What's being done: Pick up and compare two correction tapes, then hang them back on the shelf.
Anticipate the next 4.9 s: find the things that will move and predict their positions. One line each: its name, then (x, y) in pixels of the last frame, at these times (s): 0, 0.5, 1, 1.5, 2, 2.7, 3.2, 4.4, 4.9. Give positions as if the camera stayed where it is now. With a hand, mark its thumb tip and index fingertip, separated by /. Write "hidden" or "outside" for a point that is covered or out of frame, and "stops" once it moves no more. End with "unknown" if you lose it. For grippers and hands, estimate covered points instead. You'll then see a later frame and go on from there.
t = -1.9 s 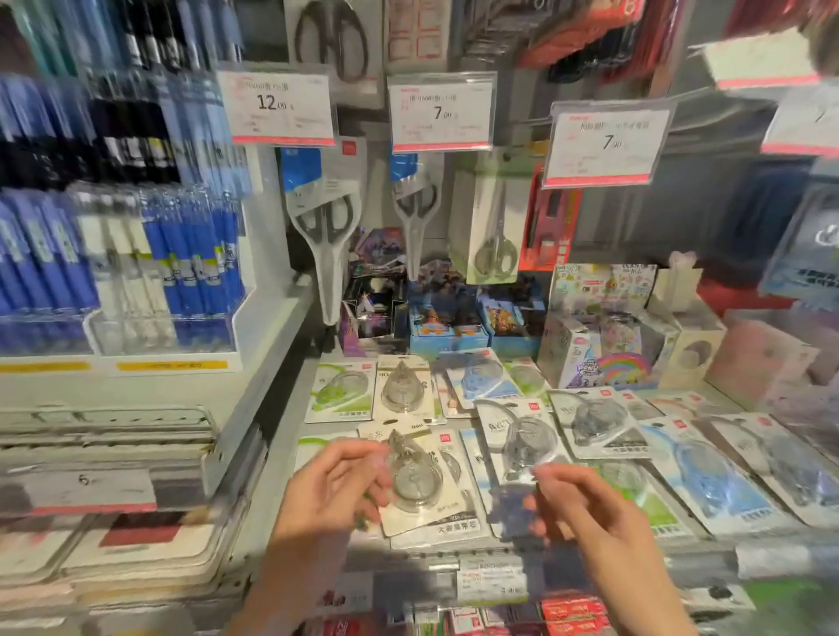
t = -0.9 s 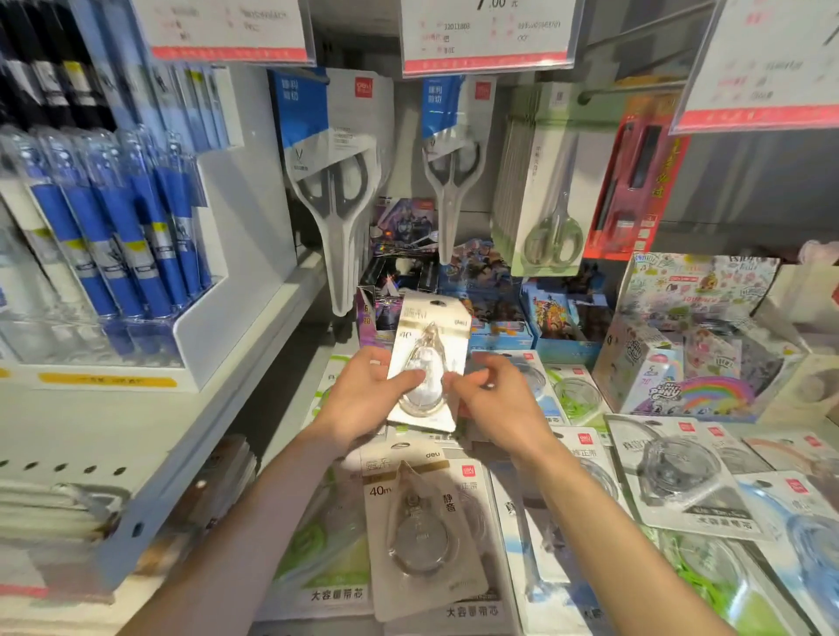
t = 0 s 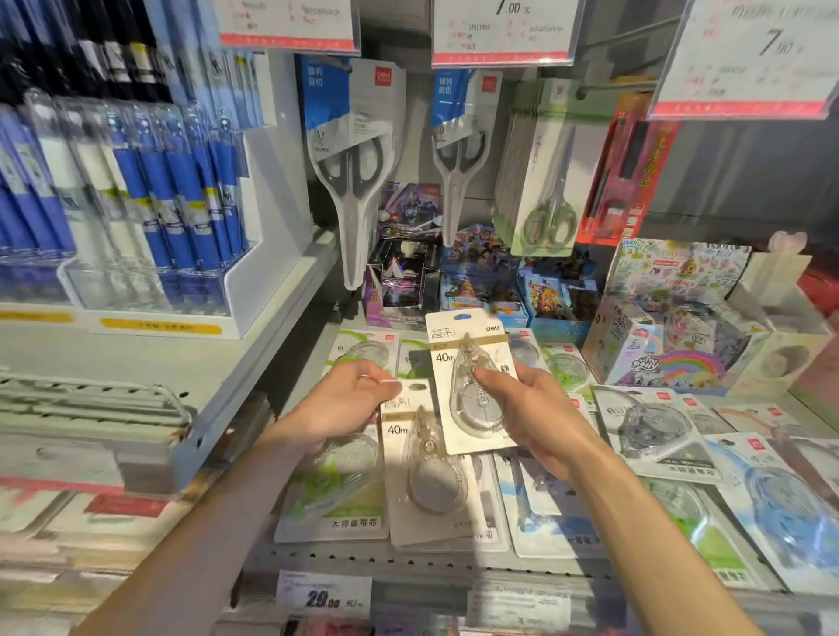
beige 40m correction tape pack: (473, 382) (485, 361) (659, 382) outside outside outside outside outside outside
beige 40m correction tape pack: (430, 466) (436, 391) (563, 393) outside outside outside outside outside outside
left hand: (398, 384)/(393, 387) (423, 331)/(430, 337) (572, 401)/(570, 372) outside outside outside outside outside outside
right hand: (476, 369)/(468, 366) (495, 362)/(484, 340) (665, 393)/(647, 360) outside outside outside outside outside outside

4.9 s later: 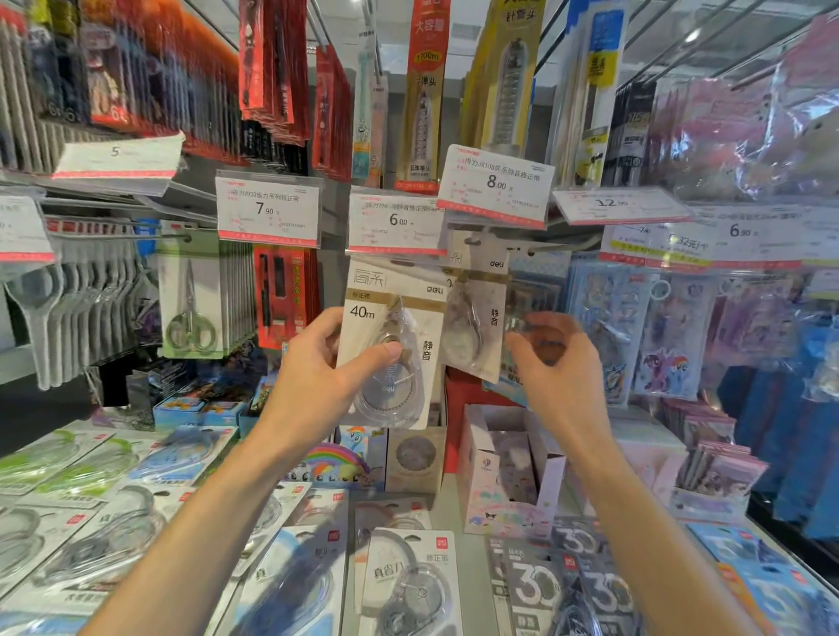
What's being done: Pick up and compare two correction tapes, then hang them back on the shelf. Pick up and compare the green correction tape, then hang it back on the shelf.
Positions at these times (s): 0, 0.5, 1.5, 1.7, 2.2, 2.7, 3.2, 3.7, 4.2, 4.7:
beige 40m correction tape pack: (472, 306) (448, 321) (448, 321) (448, 321) hidden hidden hidden hidden hidden hidden
beige 40m correction tape pack: (389, 344) (468, 345) (503, 313) (497, 317) (466, 306) stops
left hand: (395, 345)/(386, 316) (428, 324)/(419, 302) (382, 240)/(389, 246) (384, 245)/(392, 248) (393, 254)/(403, 269) (385, 332)/(392, 327) (233, 573)/(245, 566) outside outside (46, 461)/(38, 438)
right hand: (511, 328)/(525, 318) (477, 367)/(486, 353) (521, 321)/(529, 297) (517, 324)/(528, 302) (469, 317)/(482, 320) (511, 389)/(515, 380) (475, 559)/(464, 562) (215, 578)/(199, 586) (67, 481)/(61, 487) (86, 471)/(99, 465)

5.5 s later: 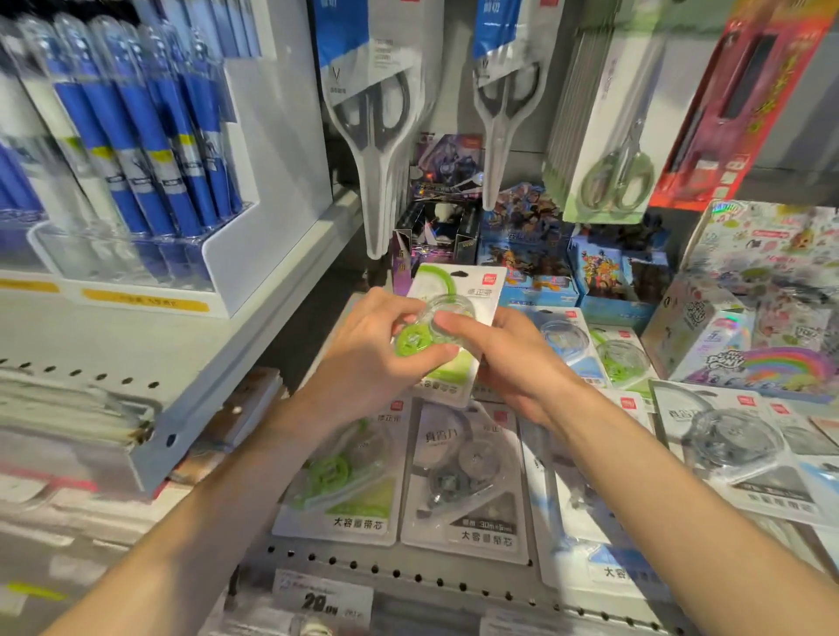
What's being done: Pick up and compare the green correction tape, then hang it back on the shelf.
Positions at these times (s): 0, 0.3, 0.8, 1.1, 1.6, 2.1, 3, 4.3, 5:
green correction tape pack: (443, 330) (470, 353) (492, 389) (505, 400) (735, 395) outside outside outside outside
green correction tape pack: (347, 475) (347, 475) (355, 424) (433, 393) (620, 370) outside outside outside outside
left hand: (452, 348)/(426, 306) (415, 425)/(389, 369) (388, 429)/(359, 372) (465, 404)/(432, 331) (634, 367)/(581, 309) outside outside outside outside
right hand: (437, 318)/(434, 313) (467, 343)/(464, 332) (487, 373)/(489, 357) (466, 377)/(465, 359) (661, 370)/(643, 327) outside outside outside outside

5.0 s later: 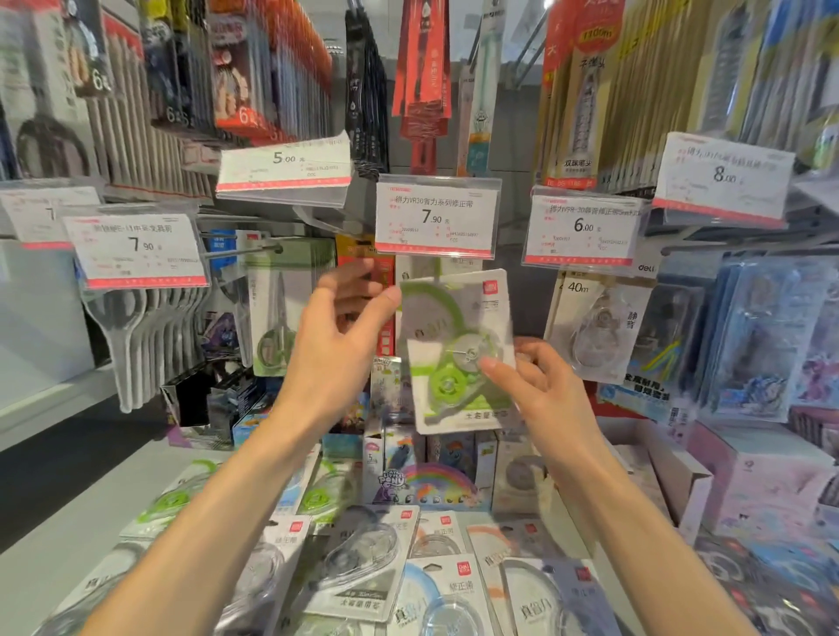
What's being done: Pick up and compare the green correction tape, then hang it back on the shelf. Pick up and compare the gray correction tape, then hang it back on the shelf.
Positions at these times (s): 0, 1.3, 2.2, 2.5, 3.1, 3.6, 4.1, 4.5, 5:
green correction tape pack: (460, 351) (441, 302) stops
green correction tape pack: (178, 497) (178, 497) (178, 497) (186, 496) (197, 496) (172, 475) (183, 471) (230, 494) (196, 506)
gray correction tape pack: (98, 586) (98, 586) (98, 586) (98, 586) (98, 586) (98, 586) (98, 586) (75, 619) (96, 515)
left hand: (393, 286)/(379, 264) (393, 229)/(398, 248) (277, 409)/(281, 404) (158, 479)/(159, 479) (204, 503)/(195, 478) (177, 477)/(168, 454) (149, 502)/(155, 463) (112, 624)/(138, 557) (122, 520)/(140, 468)
right hand: (482, 359)/(493, 351) (455, 302)/(471, 302) (465, 444)/(459, 445) (358, 500)/(351, 505) (256, 477)/(272, 467) (240, 472)/(260, 459) (196, 466)/(210, 456) (237, 481)/(253, 479) (196, 483)/(227, 474)

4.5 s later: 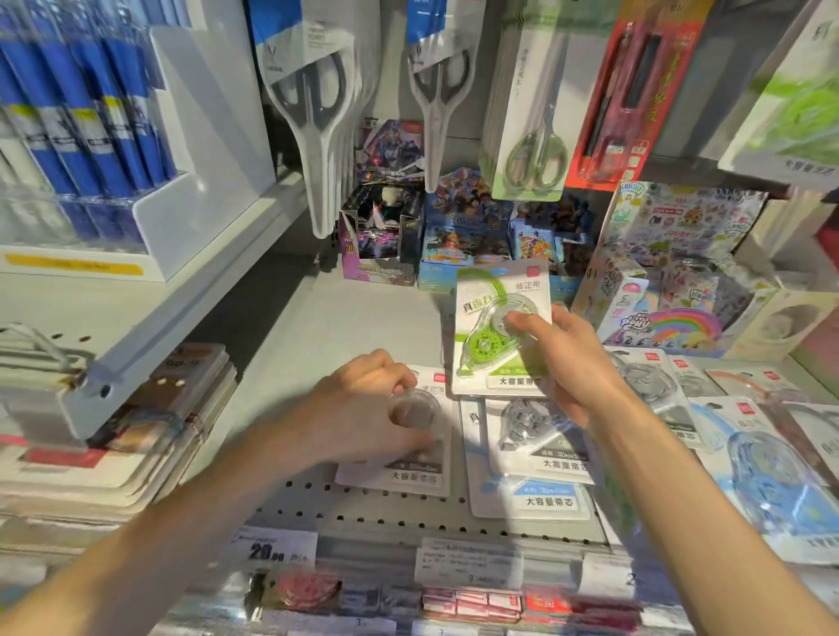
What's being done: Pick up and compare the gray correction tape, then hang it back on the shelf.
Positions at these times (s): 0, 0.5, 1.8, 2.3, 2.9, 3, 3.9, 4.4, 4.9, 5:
green correction tape pack: (502, 329) (484, 339) outside outside outside outside outside hidden hidden hidden
gray correction tape pack: (404, 433) (398, 343) outside outside outside outside outside outside outside outside
left hand: (435, 438)/(416, 382) (421, 348)/(405, 297) outside outside outside outside outside outside outside outside
right hand: (509, 316)/(508, 315) (483, 315)/(485, 308) outside outside outside outside outside outside outside outside

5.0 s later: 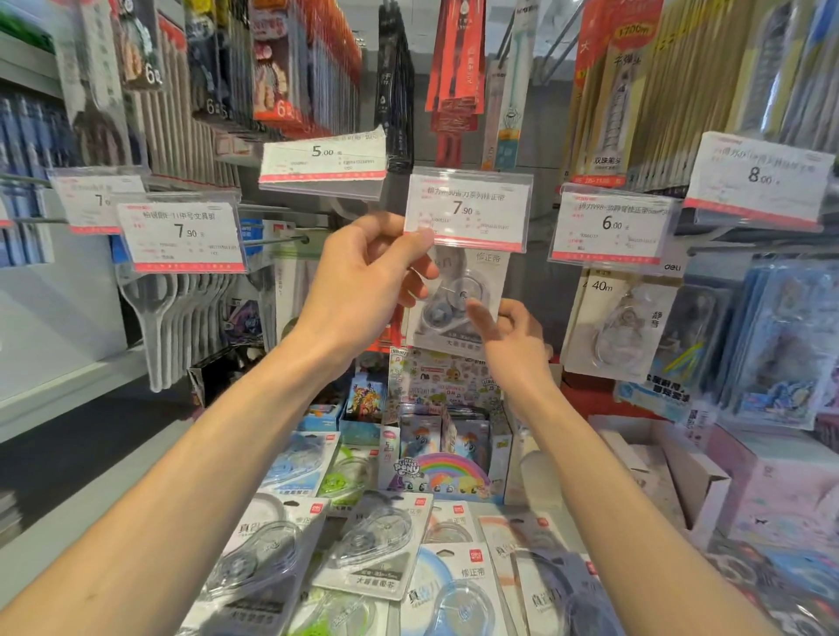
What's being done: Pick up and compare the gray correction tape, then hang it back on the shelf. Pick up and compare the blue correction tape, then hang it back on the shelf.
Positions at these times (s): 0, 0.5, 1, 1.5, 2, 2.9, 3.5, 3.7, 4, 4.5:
gray correction tape pack: (256, 557) (256, 557) (256, 557) (240, 555) (238, 493) (332, 473) (284, 473) (282, 474) (325, 442) (506, 426)
blue correction tape pack: (298, 463) (298, 463) (298, 463) (298, 463) (298, 463) (302, 469) (284, 462) (287, 456) (314, 446) (395, 395)
left hand: (422, 230)/(426, 240) (403, 286)/(411, 282) (253, 422)/(256, 419) (251, 509)/(237, 517) (254, 458)/(251, 463) (300, 468)/(278, 470) (263, 469)/(265, 434) (254, 469)/(259, 420) (294, 439)/(303, 420) (402, 399)/(388, 373)
right hand: (471, 294)/(487, 304) (500, 361)/(501, 362) (421, 465)/(414, 468) (317, 493)/(318, 499) (315, 442)/(316, 440) (349, 465)/(362, 458) (290, 452)/(308, 452) (281, 453)/(303, 439) (314, 452)/(333, 420) (498, 438)/(502, 400)

